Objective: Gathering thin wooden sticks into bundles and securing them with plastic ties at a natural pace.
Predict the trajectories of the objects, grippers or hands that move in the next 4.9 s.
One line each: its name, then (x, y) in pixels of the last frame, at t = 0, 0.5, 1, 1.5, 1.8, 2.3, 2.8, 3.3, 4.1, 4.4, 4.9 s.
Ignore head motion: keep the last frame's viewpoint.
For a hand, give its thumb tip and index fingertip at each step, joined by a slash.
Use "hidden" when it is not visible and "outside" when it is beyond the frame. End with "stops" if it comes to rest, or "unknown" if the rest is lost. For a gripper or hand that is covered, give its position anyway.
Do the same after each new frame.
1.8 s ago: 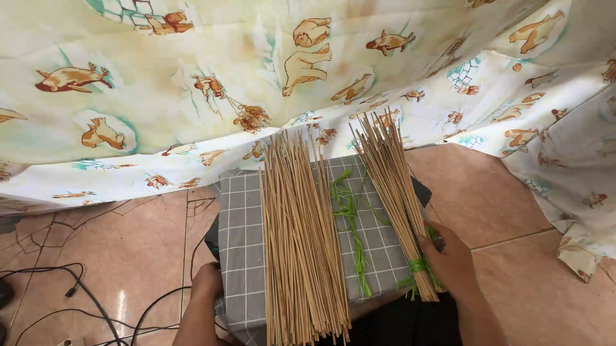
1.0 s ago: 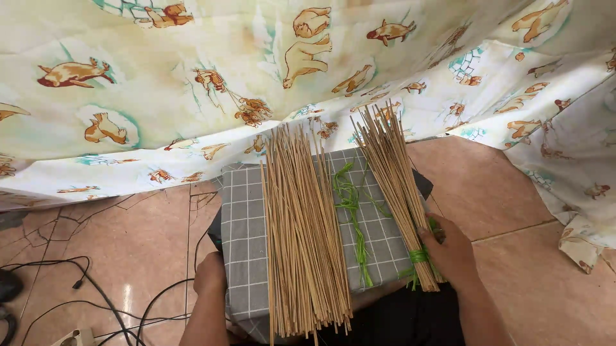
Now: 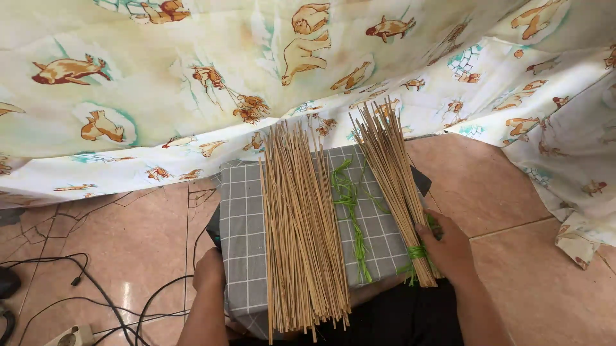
left hand: (221, 254)/(224, 260) (221, 256)/(224, 261) (195, 262)/(190, 256) (222, 264)/(225, 262) (222, 263)/(226, 266) (220, 257)/(225, 261) (221, 255)/(224, 260) (190, 246)/(183, 234) (313, 272)/(311, 251) (314, 271)/(306, 246) (309, 271)/(308, 248)
right hand: (420, 231)/(428, 214) (420, 229)/(429, 213) (405, 249)/(412, 227) (335, 292)/(354, 248) (330, 291)/(344, 249) (334, 293)/(340, 252) (334, 292)/(342, 252) (337, 295)/(343, 252) (328, 291)/(344, 248) (336, 295)/(343, 252) (334, 300)/(343, 256)

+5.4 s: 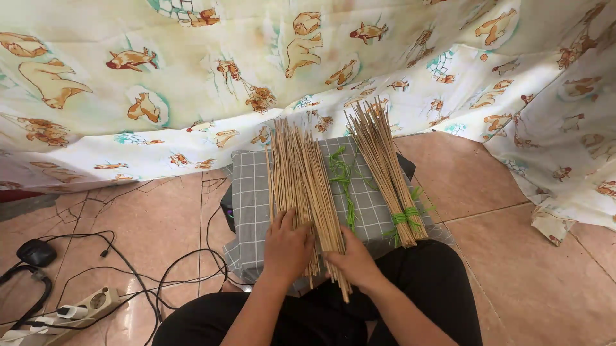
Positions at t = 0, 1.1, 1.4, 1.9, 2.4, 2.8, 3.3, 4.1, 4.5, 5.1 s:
bundle of thin wooden sticks: (319, 207) (280, 183) (214, 111) (268, 129) (256, 136) (301, 116) (298, 108) (262, 129) (287, 133) (298, 137)
green plastic tie: (345, 186) (345, 186) (345, 186) (345, 186) (342, 184) (336, 164) (348, 172) (385, 150) (402, 157) (342, 179)
left hand: (310, 238)/(308, 224) (322, 220)/(322, 218) (278, 174)/(279, 174) (271, 198)/(267, 196) (263, 198)/(268, 198) (310, 188)/(308, 179) (302, 185)/(304, 195) (288, 203)/(285, 202) (299, 203)/(295, 204) (340, 217)/(345, 216)
right hand: (328, 257)/(331, 226) (326, 287)/(321, 239) (343, 255)/(352, 222) (363, 237)/(357, 227) (342, 180)/(342, 169) (340, 161)/(338, 157) (364, 158)/(360, 143) (505, 138)/(484, 108) (476, 129)/(474, 118) (352, 186)/(345, 170)

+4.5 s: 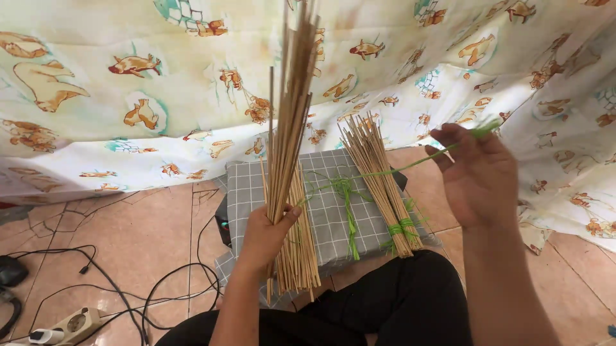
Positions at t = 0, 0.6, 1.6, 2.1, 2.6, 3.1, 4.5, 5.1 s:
bundle of thin wooden sticks: (288, 144) (300, 148) (246, 166) (275, 192) (215, 255) (249, 270) (157, 238) (133, 257)
green plastic tie: (399, 169) (336, 189) (326, 226) (353, 249) (382, 233) (411, 244) (395, 264) (337, 257)
left hand: (298, 213)/(293, 214) (340, 227)/(345, 226) (309, 212)/(312, 223) (341, 230)/(298, 198) (321, 260)/(308, 255) (354, 278)/(329, 268) (314, 262)/(306, 265) (284, 237)/(279, 244)
right hand: (468, 145)/(467, 135) (351, 197)/(344, 181) (323, 278)/(313, 271) (343, 258)/(352, 259) (369, 240)/(350, 222) (388, 218)/(380, 204) (375, 232)/(370, 223) (366, 285)/(368, 281)

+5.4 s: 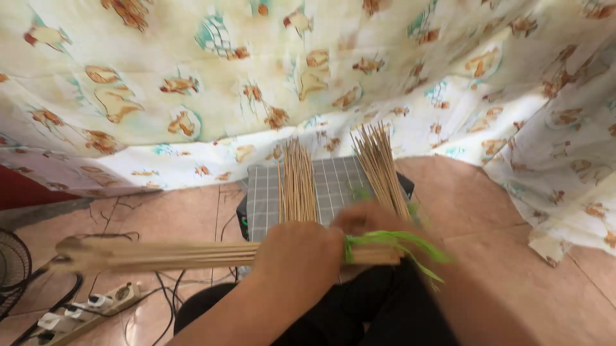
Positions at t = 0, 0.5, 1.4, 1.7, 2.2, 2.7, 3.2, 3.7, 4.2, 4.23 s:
bundle of thin wooden sticks: (221, 254) (205, 252) (199, 288) (183, 272) (192, 293) (221, 281) (218, 268) (193, 273) (297, 303) (297, 303)
green plastic tie: (371, 240) (366, 251) (324, 255) (319, 257) (322, 253) (360, 260) (358, 291) (341, 284) (326, 276) (325, 275)
left hand: (337, 255)/(319, 252) (329, 254)/(323, 258) (314, 264)/(295, 256) (295, 257)/(290, 258) (301, 260)/(298, 259) (326, 269)/(318, 265) (334, 283)/(326, 285) (321, 286)/(313, 285) (322, 249)/(333, 275) (317, 247)/(336, 279)
right hand: (348, 259)/(334, 241) (367, 226)/(361, 221) (328, 265)/(320, 272) (353, 286)/(329, 272) (339, 322)/(341, 327) (341, 266)/(328, 260) (373, 244)/(362, 239) (357, 282)/(353, 279) (348, 292)/(350, 299) (350, 295)/(352, 300)

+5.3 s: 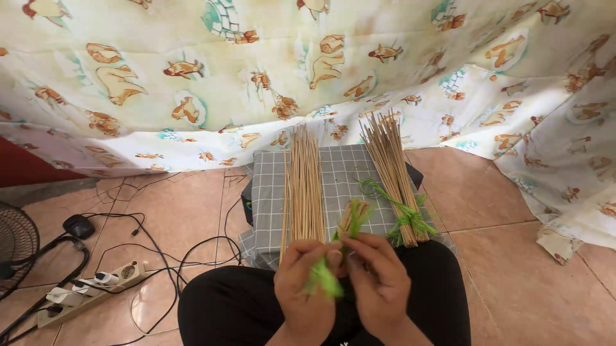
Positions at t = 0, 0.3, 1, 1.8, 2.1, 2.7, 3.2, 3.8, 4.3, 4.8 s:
bundle of thin wooden sticks: (345, 231) (348, 226) (317, 299) (323, 294) (325, 302) (326, 306) (320, 306) (314, 294) (315, 290) (318, 289)
green plastic tie: (333, 258) (353, 269) (361, 287) (357, 250) (358, 252) (383, 259) (362, 247) (346, 228) (349, 222) (342, 241)
left hand: (338, 257)/(338, 248) (368, 277)/(367, 260) (370, 244)/(342, 221) (339, 241)/(346, 250) (342, 251)/(351, 258) (352, 273)/(356, 263) (344, 262)/(350, 248) (329, 244)/(325, 250) (336, 232)/(337, 241) (335, 228)/(333, 219)
right hand: (349, 266)/(345, 243) (354, 271)/(345, 242) (348, 250)/(349, 254) (344, 267)/(344, 256) (348, 284)/(345, 270) (368, 259)/(365, 249) (359, 252)/(366, 227) (346, 254)/(383, 211) (344, 245)/(347, 238) (364, 252)/(361, 264)

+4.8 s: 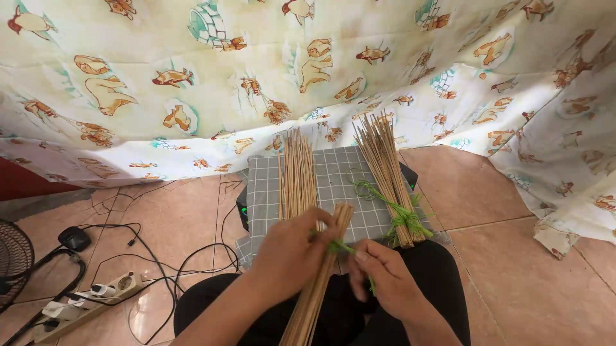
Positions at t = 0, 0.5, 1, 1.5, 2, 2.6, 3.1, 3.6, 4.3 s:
bundle of thin wooden sticks: (312, 296) (307, 296) (367, 237) (402, 170) (385, 169) stops
green plastic tie: (336, 246) (328, 245) (460, 218) (427, 212) (416, 204) (403, 195) stops
green plastic tie: (391, 206) (391, 206) (391, 206) (391, 206) (369, 185) (339, 204) (345, 175) (352, 190) (361, 201)
left hand: (328, 233)/(326, 225) (316, 228)/(317, 216) (237, 221)/(242, 207) (248, 224)/(248, 215) (248, 231)/(255, 217) (282, 233)/(272, 236) (287, 219)/(282, 219) (290, 218)/(282, 216) (292, 223)/(289, 225)
right hand: (359, 256)/(356, 269) (347, 266)/(343, 250) (448, 237)/(448, 221) (421, 214)/(425, 190) (381, 205)/(388, 187) (352, 215)/(346, 205) (353, 178)/(357, 170) (357, 182)/(354, 176) (306, 251)/(313, 227)

